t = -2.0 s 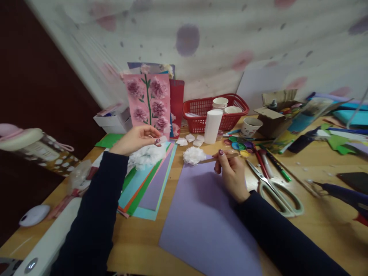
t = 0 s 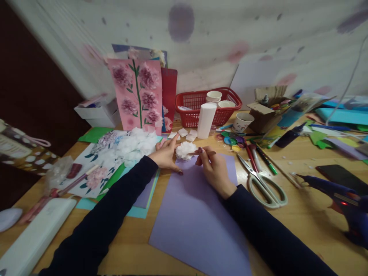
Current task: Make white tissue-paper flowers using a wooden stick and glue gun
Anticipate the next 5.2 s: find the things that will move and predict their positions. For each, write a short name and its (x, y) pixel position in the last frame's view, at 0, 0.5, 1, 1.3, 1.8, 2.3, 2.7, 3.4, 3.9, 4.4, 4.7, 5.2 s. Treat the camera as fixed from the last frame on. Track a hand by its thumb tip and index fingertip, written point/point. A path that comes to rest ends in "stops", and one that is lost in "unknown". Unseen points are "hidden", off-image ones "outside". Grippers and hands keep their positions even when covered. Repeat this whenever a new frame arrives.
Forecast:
pointed wooden stick: (202, 153) (210, 152) (217, 152) (221, 150) (226, 168) (239, 219) (213, 159) (204, 164) (203, 163) (205, 164) (205, 165) (208, 161)
small white tissue piece: hidden hidden hidden hidden hidden hidden (148, 145) (178, 172) (179, 170) (179, 170) (180, 168) (172, 162)
left hand: (183, 173)/(180, 133) (183, 173)/(179, 135) (174, 155)/(174, 130) (124, 131)/(125, 120) (126, 142)/(123, 145) (127, 140)/(125, 141) (148, 152)/(148, 142) (179, 174)/(180, 167) (180, 174)/(181, 166) (180, 172)/(182, 167) (181, 168)/(184, 165) (173, 163)/(174, 159)
right hand: (201, 150)/(198, 156) (213, 145)/(206, 153) (229, 143)/(216, 150) (233, 142)/(219, 148) unknown

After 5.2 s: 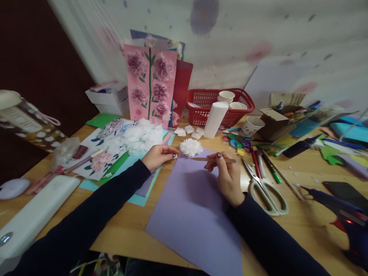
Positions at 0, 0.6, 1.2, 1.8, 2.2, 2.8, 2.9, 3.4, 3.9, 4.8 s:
pointed wooden stick: (213, 159) (213, 156) (201, 162) (198, 161) (198, 160) (215, 161) (215, 161) (216, 164) (212, 161) (211, 162)
small white tissue piece: (175, 156) (188, 155) hidden hidden hidden hidden hidden hidden hidden hidden
small white tissue piece: hidden hidden hidden hidden hidden hidden hidden hidden (179, 157) (163, 168)
left hand: (176, 157)/(178, 154) (182, 157)/(184, 147) (181, 153)/(185, 141) (183, 159)/(182, 139) (182, 162)/(178, 138) (145, 126)/(149, 122) (141, 127)/(145, 122) (147, 133)/(145, 133) (177, 159)/(175, 149) (168, 162)/(167, 162)
right hand: (219, 154)/(209, 159) (217, 152)/(207, 157) (203, 162)/(199, 166) (198, 162)/(193, 163) (198, 161)/(193, 161) (217, 159)/(210, 162) (218, 160)/(210, 162) (217, 163)/(210, 165) (222, 155)/(211, 160) (220, 155)/(211, 161)

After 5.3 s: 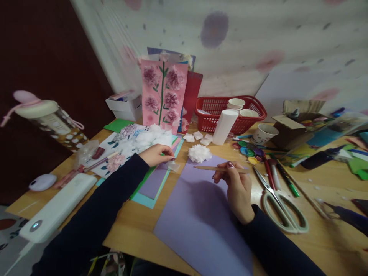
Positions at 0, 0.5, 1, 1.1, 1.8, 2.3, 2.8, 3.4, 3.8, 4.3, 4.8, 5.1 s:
pointed wooden stick: (220, 169) (218, 169) (215, 173) (215, 173) (218, 170) (219, 170) (224, 168) (220, 163) (217, 166) (211, 165) (210, 164) (215, 166)
small white tissue piece: (173, 166) (185, 171) (187, 175) (187, 175) (190, 169) (193, 165) (193, 163) (197, 161) hidden hidden hidden hidden
left hand: (175, 159)/(172, 159) (186, 168)/(187, 161) (186, 175)/(190, 163) (189, 175)/(192, 164) (192, 169)/(192, 154) (191, 169)/(191, 153) (191, 168)/(189, 152) (192, 162)/(193, 149) (192, 158)/(193, 148) (192, 158)/(194, 147) (189, 169)/(186, 147) (189, 169)/(186, 148)
right hand: (229, 163)/(220, 168) (227, 163)/(217, 168) (224, 166)/(215, 172) (224, 165)/(215, 172) (230, 164)/(220, 169) (230, 164)/(221, 169) (235, 163)/(225, 166) (227, 157)/(218, 162) (222, 162)/(214, 168) (214, 163)/(210, 168) (213, 162)/(209, 166) (218, 163)/(213, 167)

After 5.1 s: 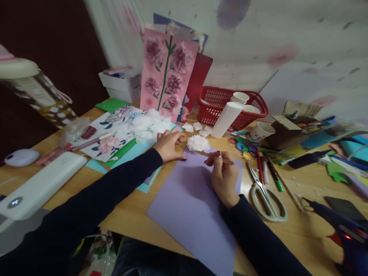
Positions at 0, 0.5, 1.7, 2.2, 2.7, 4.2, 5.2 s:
pointed wooden stick: (213, 157) (218, 161) (221, 163) (219, 166) (226, 161) (235, 151) (223, 150)
white tissue square: hidden (172, 157) (188, 174) stops
left hand: (185, 159)/(185, 137) (169, 154)/(167, 151) (188, 163)/(186, 158) (192, 167)/(189, 161) (193, 166)/(191, 162) (194, 137)/(189, 140) (206, 153)/(199, 154)
right hand: (218, 154)/(211, 158) (223, 157)/(214, 160) (231, 156)/(221, 162) (235, 157)/(224, 164) (238, 155)/(228, 160) (245, 151)/(243, 152) (235, 149)/(229, 150)

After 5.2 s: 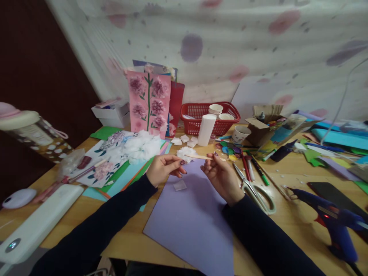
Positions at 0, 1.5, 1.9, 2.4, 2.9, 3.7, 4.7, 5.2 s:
pointed wooden stick: (204, 157) (209, 179) (217, 175) (211, 184) (212, 179) (230, 168) (232, 170) (233, 165)
left hand: (187, 163)/(184, 164) (186, 161)/(187, 161) (191, 173)/(185, 160) (190, 170)/(181, 161) (177, 154)/(190, 157) (183, 157)/(190, 165) (165, 142)/(165, 155) (181, 185)/(179, 182)
right hand: (214, 154)/(209, 156) (193, 173)/(194, 178) (211, 158)/(208, 167) (203, 162)/(203, 178) (205, 158)/(196, 160) (229, 150)/(223, 163) (261, 150)/(227, 156) unknown

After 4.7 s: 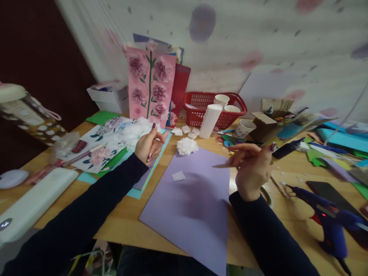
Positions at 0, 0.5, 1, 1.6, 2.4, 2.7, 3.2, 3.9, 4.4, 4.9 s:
pointed wooden stick: (237, 163) (238, 158) (239, 154) (212, 163) (218, 160) (214, 162) (213, 163) (214, 163) (213, 162) (211, 156)
white tissue square: (178, 176) (178, 176) (177, 177) (186, 160) (186, 158) (188, 163) (186, 164) (185, 162) (186, 164) (174, 146)
left hand: (167, 130)/(166, 144) (180, 175)/(178, 173) (182, 175)/(179, 173) (185, 163)/(184, 151) (186, 163)/(185, 152) (186, 166)/(186, 152) (187, 167)/(185, 153) (186, 165)/(185, 152) (186, 164)/(187, 153) (176, 149)/(173, 144)

